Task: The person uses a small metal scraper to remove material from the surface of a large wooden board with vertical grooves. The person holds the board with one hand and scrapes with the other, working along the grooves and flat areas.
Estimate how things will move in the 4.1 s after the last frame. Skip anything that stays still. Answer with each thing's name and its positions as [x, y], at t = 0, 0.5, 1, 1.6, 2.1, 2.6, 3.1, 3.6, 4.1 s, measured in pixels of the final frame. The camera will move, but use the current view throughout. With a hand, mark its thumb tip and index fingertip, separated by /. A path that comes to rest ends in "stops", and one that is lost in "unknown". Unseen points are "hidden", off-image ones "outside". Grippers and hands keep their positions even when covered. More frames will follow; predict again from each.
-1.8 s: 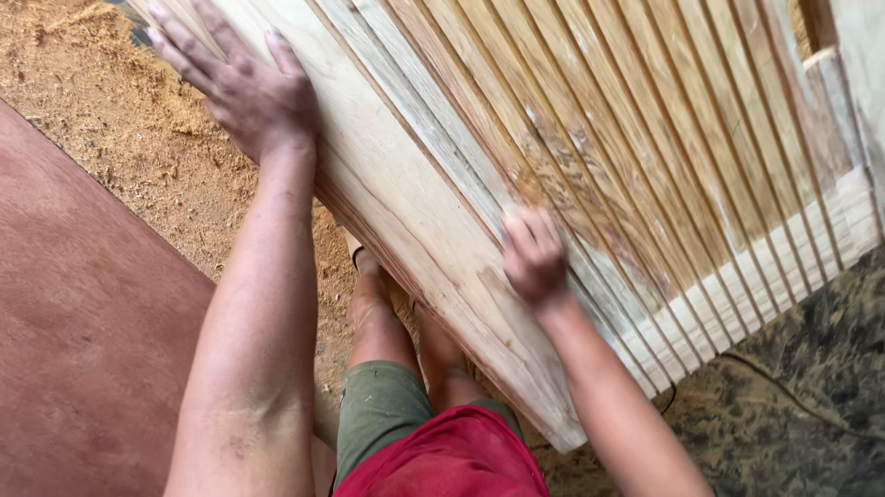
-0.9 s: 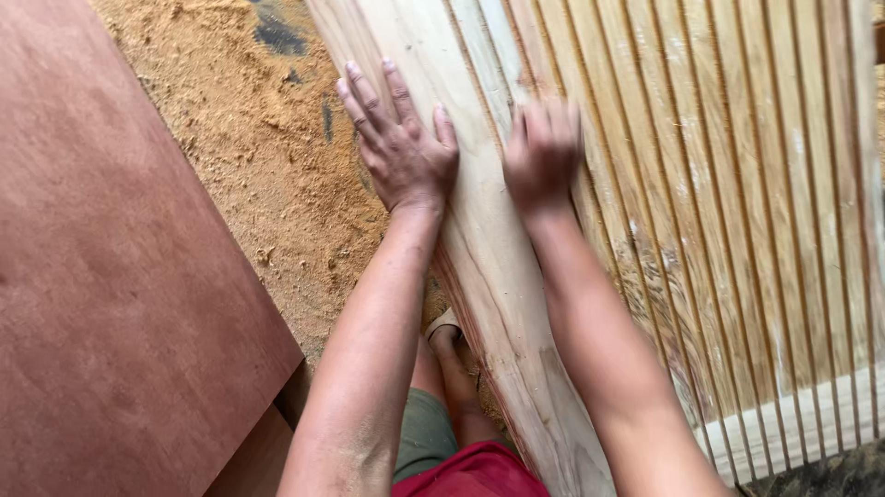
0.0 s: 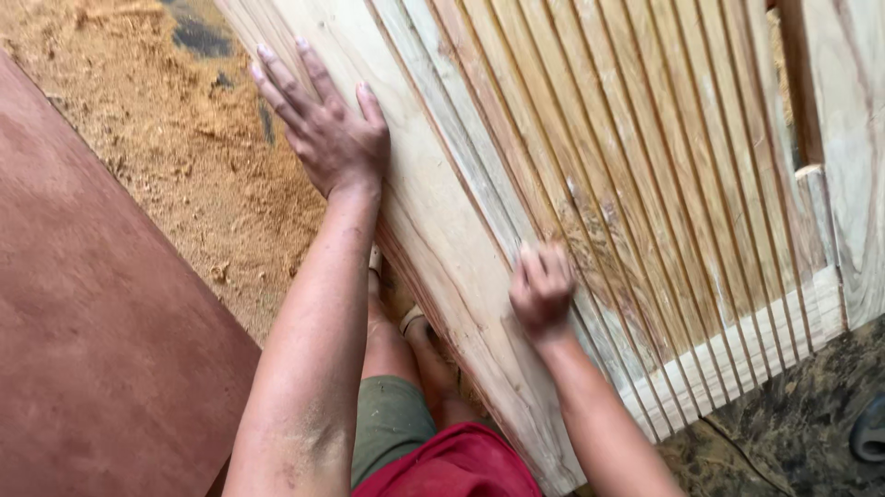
small dark scraper: [526, 248] [515, 247] [494, 203] [465, 143] [451, 111] [404, 28] [439, 101] [421, 70] hidden
left hand: [351, 78]/[288, 36] [349, 79]/[281, 34] [350, 85]/[284, 42] [348, 84]/[277, 39] [348, 86]/[274, 38] [348, 86]/[271, 40] [351, 83]/[276, 35] [351, 86]/[276, 41] [353, 85]/[282, 42]
right hand: [525, 254]/[524, 252] [513, 241]/[512, 237] [451, 123]/[447, 117] [465, 138]/[465, 143] [452, 104]/[453, 110] [408, 36]/[408, 38] [437, 86]/[435, 94] [419, 62]/[419, 73] outside

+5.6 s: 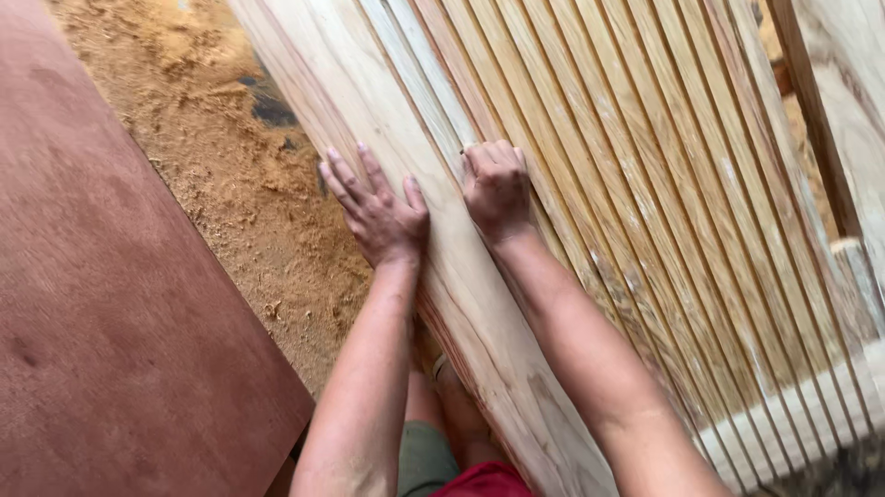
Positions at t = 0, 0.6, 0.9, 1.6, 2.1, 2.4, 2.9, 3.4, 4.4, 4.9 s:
small dark scraper: [465, 152] [514, 237] [534, 272] [569, 338] [562, 314] [598, 393] [574, 364] [625, 405] [608, 361] [571, 321]
left hand: [401, 178]/[350, 145] [404, 172]/[356, 143] [400, 175]/[355, 147] [523, 276]/[486, 241] [532, 287]/[501, 250] [529, 287]/[501, 250] [529, 285]/[501, 247] [524, 274]/[494, 239] [524, 279]/[494, 243] [505, 270]/[472, 235]
right hand: [475, 177]/[478, 185] [525, 262]/[522, 259] [583, 378]/[579, 370] [581, 352]/[576, 339] [574, 337]/[570, 324] [598, 394]/[594, 383] [579, 372]/[576, 360] [626, 410]/[628, 404] [606, 354]/[609, 354] [569, 317]/[571, 314]

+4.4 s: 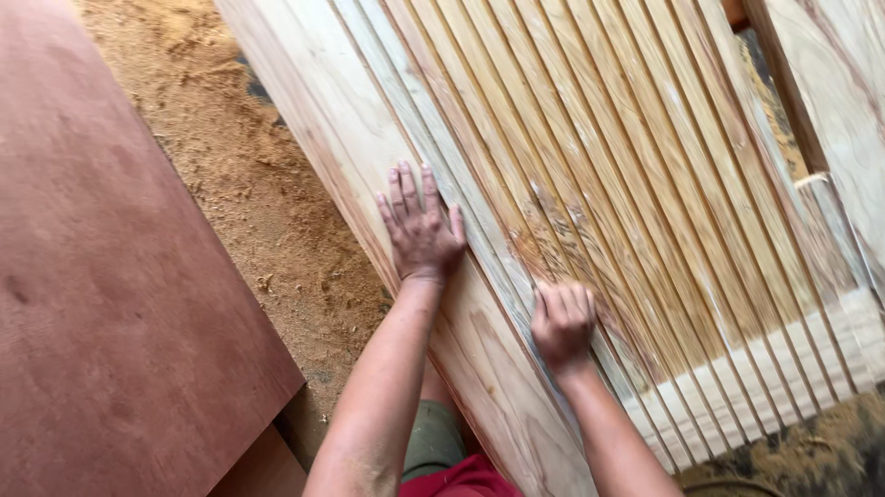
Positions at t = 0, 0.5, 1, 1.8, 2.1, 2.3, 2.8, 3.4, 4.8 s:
small dark scraper: [536, 289] [498, 247] [511, 265] [479, 196] [540, 324] [494, 236] [513, 269] [531, 294] [527, 299]
left hand: [454, 206]/[420, 167] [435, 197]/[399, 159] [442, 205]/[408, 165] [447, 207]/[413, 166] stops
right hand: [535, 282]/[537, 280] [496, 242]/[499, 240] [506, 252]/[510, 252] [484, 213]/[486, 207] [534, 307]/[533, 300] [502, 251]/[501, 249] [521, 287]/[519, 283] [532, 300]/[533, 299] [525, 292]/[531, 297]

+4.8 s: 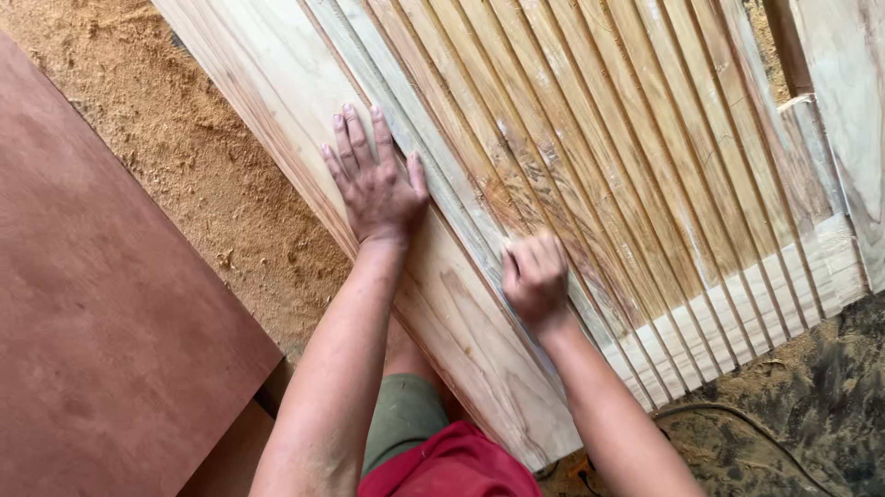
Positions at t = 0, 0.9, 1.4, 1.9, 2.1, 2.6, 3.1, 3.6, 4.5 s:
small dark scraper: [506, 248] [428, 100] [366, 0] outside outside outside outside [388, 15] outside
left hand: [413, 149]/[367, 102] [411, 149]/[364, 100] [408, 131]/[357, 80] outside outside outside outside outside outside
right hand: [504, 241]/[510, 246] [433, 114]/[439, 119] [374, 15]/[380, 21] [381, 15]/outside [384, 23]/outside outside outside [391, 25]/outside outside

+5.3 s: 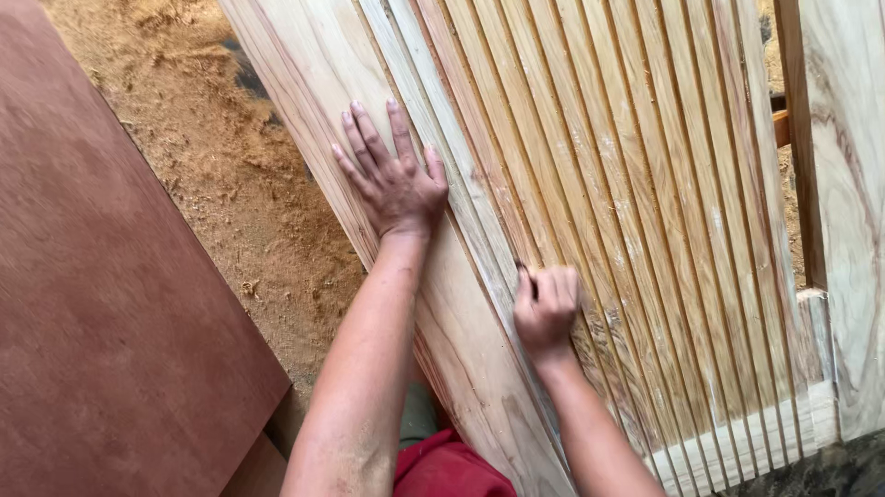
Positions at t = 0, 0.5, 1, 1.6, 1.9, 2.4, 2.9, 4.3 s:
small dark scraper: [523, 271] [516, 260] [510, 245] [531, 304] [546, 327] [503, 285] [605, 404] [571, 317]
left hand: [425, 153]/[384, 106] [425, 151]/[382, 104] [426, 150]/[385, 102] [423, 148]/[383, 100] [431, 146]/[392, 99] [436, 151]/[396, 107] [439, 148]/[403, 109] [442, 154]/[405, 113]
right hand: [522, 268]/[527, 279] [515, 253]/[520, 263] [508, 241]/[509, 248] [528, 293]/[529, 299] [545, 323]/[550, 328] [515, 290]/[521, 295] [604, 403]/[609, 405] [579, 347]/[576, 334]

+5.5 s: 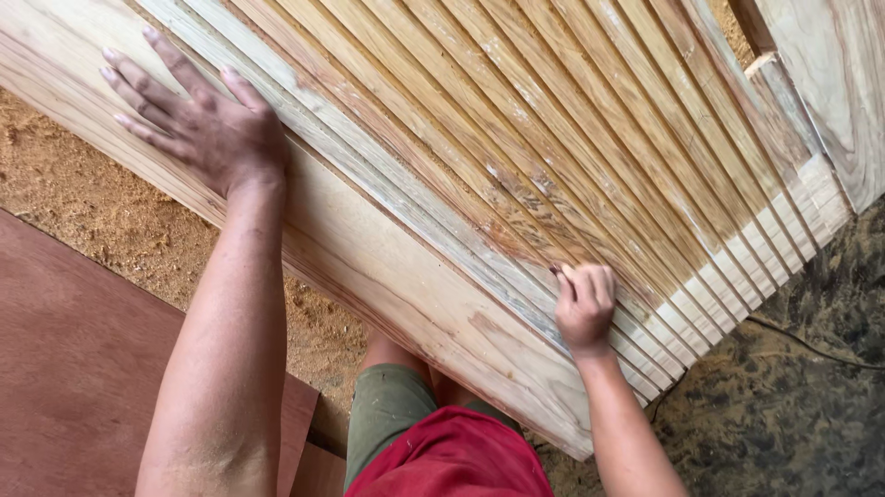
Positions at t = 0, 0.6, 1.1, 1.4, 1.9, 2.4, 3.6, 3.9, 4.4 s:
small dark scraper: [556, 272] [558, 274] [521, 256] [391, 127] [360, 94] [393, 125] [406, 134] [337, 69] [361, 100]
left hand: [221, 73]/[138, 35] [224, 76]/[139, 37] [221, 78]/[131, 41] [216, 81]/[125, 43] [207, 76]/[120, 38] stops
right hand: [554, 261]/[557, 260] [552, 263]/[555, 263] [514, 240]/[520, 244] [410, 136]/[413, 144] [375, 97]/[377, 110] [395, 117]/[396, 128] [408, 124]/[411, 133] [358, 79]/[362, 90] [374, 116]/[375, 116]

